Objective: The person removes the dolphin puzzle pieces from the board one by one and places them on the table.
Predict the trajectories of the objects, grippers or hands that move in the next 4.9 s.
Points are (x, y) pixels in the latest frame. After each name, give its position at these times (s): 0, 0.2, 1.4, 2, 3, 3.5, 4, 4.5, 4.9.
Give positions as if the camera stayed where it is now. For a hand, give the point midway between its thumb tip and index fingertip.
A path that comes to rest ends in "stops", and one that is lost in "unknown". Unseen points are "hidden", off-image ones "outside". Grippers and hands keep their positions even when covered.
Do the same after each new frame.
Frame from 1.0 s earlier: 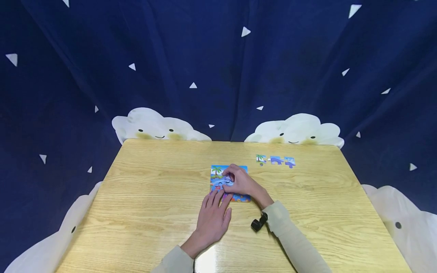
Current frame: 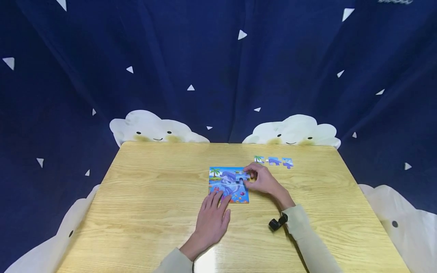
blue sea puzzle piece with island edge: (240, 177) (247, 175) (261, 173) stops
right hand: (245, 177) (250, 176) (264, 174) (265, 174) (239, 182) (232, 184) stops

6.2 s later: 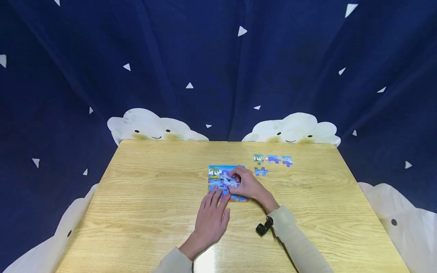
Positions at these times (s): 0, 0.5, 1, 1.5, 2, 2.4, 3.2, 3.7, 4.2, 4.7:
center puzzle piece with dolphin face: (229, 180) (230, 180) (230, 179) (230, 180) (240, 180) (260, 178) (275, 173) stops
right hand: (231, 182) (236, 183) (233, 181) (234, 182) (245, 178) (264, 177) (279, 175) (279, 172) stops

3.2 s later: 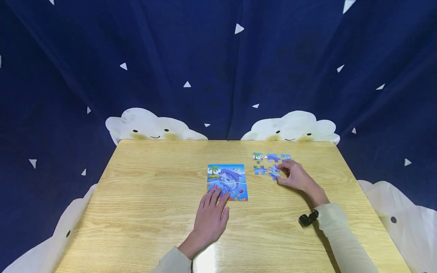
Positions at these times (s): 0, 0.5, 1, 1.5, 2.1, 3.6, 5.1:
right hand: (278, 174) (278, 171) (279, 170) (277, 169) (271, 175) (242, 182) (244, 186)

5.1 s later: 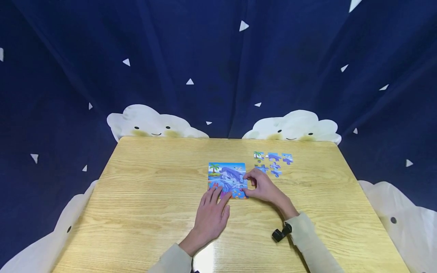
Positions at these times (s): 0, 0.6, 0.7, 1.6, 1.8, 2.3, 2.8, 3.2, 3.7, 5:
blue puzzle piece with dolphin tail: (240, 180) (240, 181) (240, 180) (241, 181) (242, 181) (242, 181) (243, 182) (253, 180) (276, 171) (290, 170)
right hand: (245, 185) (246, 184) (246, 184) (246, 183) (247, 184) (247, 185) (248, 186) (258, 181) (280, 174) (294, 171)

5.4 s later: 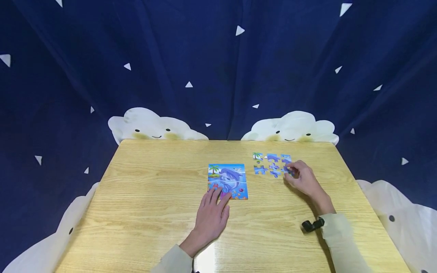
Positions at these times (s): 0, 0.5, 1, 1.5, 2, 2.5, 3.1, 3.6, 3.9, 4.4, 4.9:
corner puzzle piece with green coral and red fish: hidden hidden (214, 188) (214, 191) (215, 190) (215, 189) (214, 189) (213, 189) (215, 189) (220, 190) (241, 187)
left hand: (231, 199) (231, 200) (221, 196) (213, 189) stops
right hand: (287, 171) (246, 184) (222, 189) (219, 193) (220, 193) (219, 193) (218, 192) (218, 191) (218, 191) (226, 191) (245, 187)

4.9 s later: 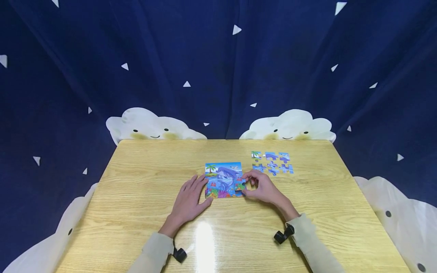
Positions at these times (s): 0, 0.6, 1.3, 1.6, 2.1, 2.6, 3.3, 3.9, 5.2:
corner puzzle piece with green coral and red fish: (240, 185) (259, 183) stops
right hand: (244, 186) (262, 185) (265, 183) (265, 182) (260, 181) (240, 183) (225, 189) (227, 191) (226, 193)

